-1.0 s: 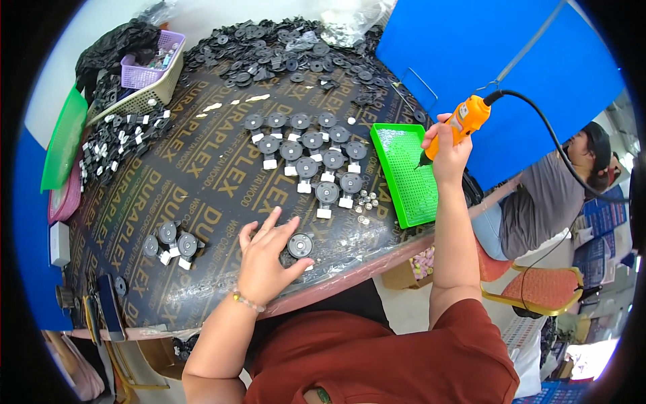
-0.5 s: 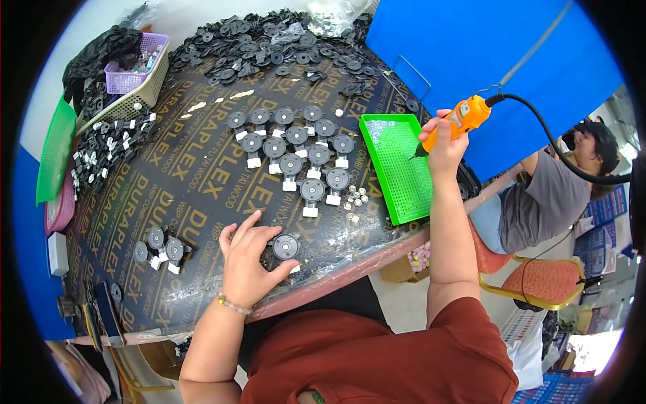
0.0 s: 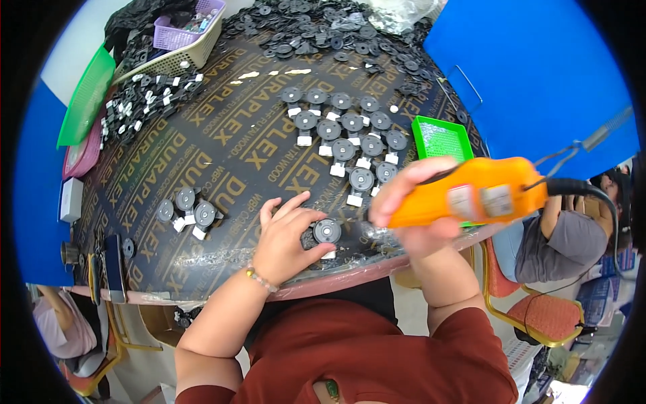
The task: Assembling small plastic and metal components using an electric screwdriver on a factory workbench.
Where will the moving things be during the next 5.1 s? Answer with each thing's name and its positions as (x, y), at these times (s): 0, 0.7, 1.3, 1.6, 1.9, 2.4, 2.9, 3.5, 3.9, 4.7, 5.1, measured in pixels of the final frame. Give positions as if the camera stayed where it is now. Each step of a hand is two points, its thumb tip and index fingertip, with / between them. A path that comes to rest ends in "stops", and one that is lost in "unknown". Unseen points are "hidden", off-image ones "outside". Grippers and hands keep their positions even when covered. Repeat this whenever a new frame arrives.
orange electric screwdriver: (466, 195) (394, 194) (509, 140) (509, 140) (532, 178) (412, 216) (405, 192) (504, 220) (536, 179) (512, 147) (514, 147)
black round assembly with white tab: (326, 231) (328, 233) (326, 228) (325, 228) (327, 229) (327, 228) hidden hidden hidden (191, 228) (191, 228)
black round assembly with white tab: (292, 96) (292, 96) (292, 96) (292, 96) (292, 96) (292, 96) (292, 96) (292, 96) (276, 94) (316, 224) (315, 223)
left hand: (329, 248)/(323, 219) (333, 246)/(325, 220) (327, 243)/(320, 216) (327, 243)/(319, 216) (329, 247)/(326, 214) (329, 246)/(328, 215) (321, 250)/(317, 222) (278, 125)/(273, 105) (282, 99)/(277, 88) (317, 240)/(312, 202) (317, 243)/(312, 210)
right hand: (459, 234)/(419, 164) (355, 235)/(335, 185) (497, 132)/(495, 129) (501, 134)/(494, 129) (537, 189)/(514, 148) (393, 263)/(356, 206) (402, 231)/(363, 189) (507, 247)/(476, 197) (526, 181)/(517, 159) (498, 140)/(496, 137) (499, 141)/(496, 136)

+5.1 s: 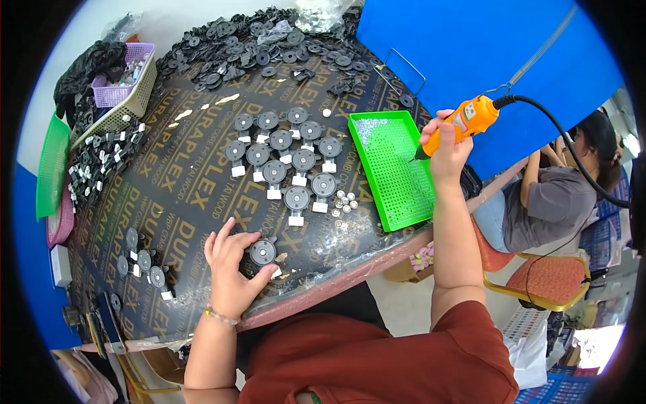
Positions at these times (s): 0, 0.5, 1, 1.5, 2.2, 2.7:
orange electric screwdriver: (463, 122) (482, 130) (326, 222) (300, 214) (454, 105) (457, 116)
right hand: (444, 119)/(441, 115) (471, 127)/(460, 116) (301, 277)/(272, 208) (267, 258)/(260, 210) (428, 105)/(431, 100) (435, 112)/(438, 110)

